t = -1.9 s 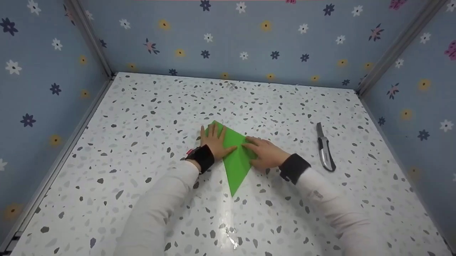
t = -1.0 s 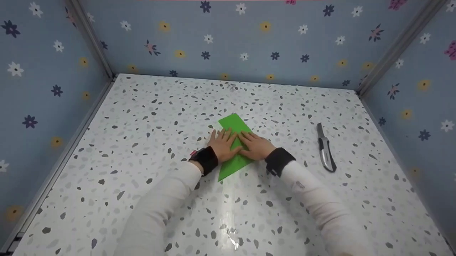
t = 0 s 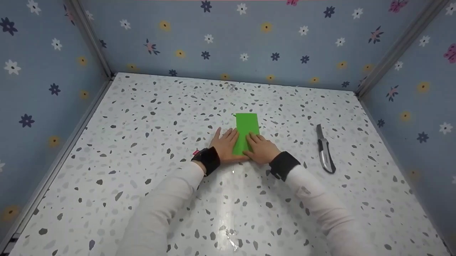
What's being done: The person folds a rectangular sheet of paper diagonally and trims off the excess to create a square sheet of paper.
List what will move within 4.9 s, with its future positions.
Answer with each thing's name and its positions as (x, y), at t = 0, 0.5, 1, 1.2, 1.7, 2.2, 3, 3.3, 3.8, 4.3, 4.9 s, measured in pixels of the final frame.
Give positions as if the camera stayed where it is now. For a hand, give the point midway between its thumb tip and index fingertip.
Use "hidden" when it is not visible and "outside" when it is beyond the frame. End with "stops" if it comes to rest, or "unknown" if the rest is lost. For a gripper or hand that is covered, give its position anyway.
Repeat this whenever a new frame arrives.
black and silver utility knife: (325, 150) (325, 150) (325, 150) (325, 150) (325, 150) (325, 150) (325, 150) (324, 149) (324, 148) (323, 148) (309, 147)
left hand: (237, 142) (236, 142) (235, 139) (234, 138) (235, 133) stops

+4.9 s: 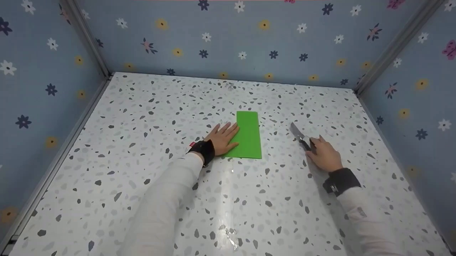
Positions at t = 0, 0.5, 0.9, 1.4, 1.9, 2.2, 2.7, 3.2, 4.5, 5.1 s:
black and silver utility knife: (308, 145) (281, 156) (267, 165) (264, 166) (265, 168) (265, 167) (266, 167) (267, 167) (274, 171) (274, 172)
right hand: (303, 142) (278, 154) (265, 162) (261, 164) (260, 164) (260, 164) (259, 164) (259, 165) (267, 172) (267, 173)

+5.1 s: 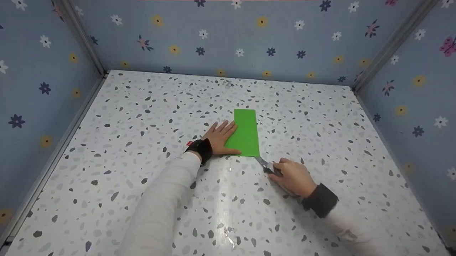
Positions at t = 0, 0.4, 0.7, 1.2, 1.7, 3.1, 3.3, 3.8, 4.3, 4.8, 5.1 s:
black and silver utility knife: (271, 170) (273, 169) (273, 166) (273, 159) (271, 151) (270, 142) (270, 142) (270, 142) (270, 137) (268, 129) (268, 127)
right hand: (265, 171) (265, 169) (266, 167) (266, 160) (265, 152) (265, 144) (265, 144) (265, 144) (265, 140) (263, 132) (263, 130)

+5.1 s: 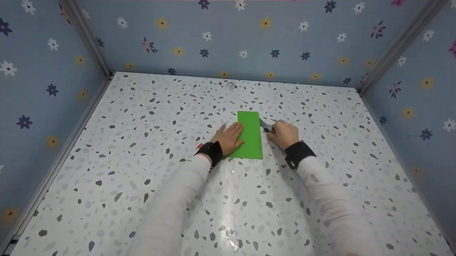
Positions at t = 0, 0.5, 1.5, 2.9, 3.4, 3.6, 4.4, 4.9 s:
black and silver utility knife: (271, 129) (271, 126) (277, 129) (324, 145) stops
right hand: (267, 132) (265, 128) (271, 129) (317, 142) (287, 128) (263, 132) (240, 137) (238, 137)

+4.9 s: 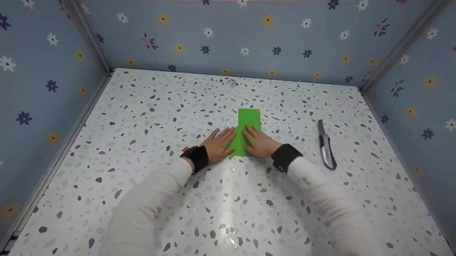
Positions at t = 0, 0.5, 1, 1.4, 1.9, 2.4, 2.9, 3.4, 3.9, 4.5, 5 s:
green paper strip: (250, 129) (253, 131) (275, 134) (285, 135) stops
right hand: (238, 135) (239, 137) (260, 139) (269, 140) (270, 141) (264, 138) (239, 143) (235, 143) stops

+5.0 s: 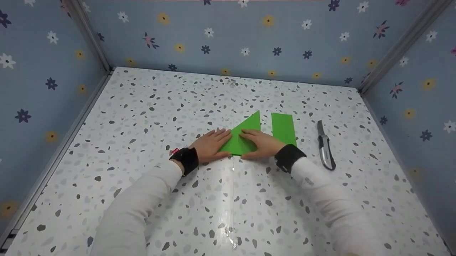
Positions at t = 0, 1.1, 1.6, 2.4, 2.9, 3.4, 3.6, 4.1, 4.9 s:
green paper sheet: (242, 141) (243, 138) (245, 136) (245, 138) (247, 139) (248, 140) (250, 141) (253, 140) (241, 140)
left hand: (227, 141) (224, 137) (220, 138) (219, 139) (217, 137) (217, 138) (216, 137) (223, 151) (222, 151)
right hand: (235, 142) (242, 137) (251, 135) (255, 120) (258, 116) (263, 111) (263, 108) (263, 104) (250, 119)

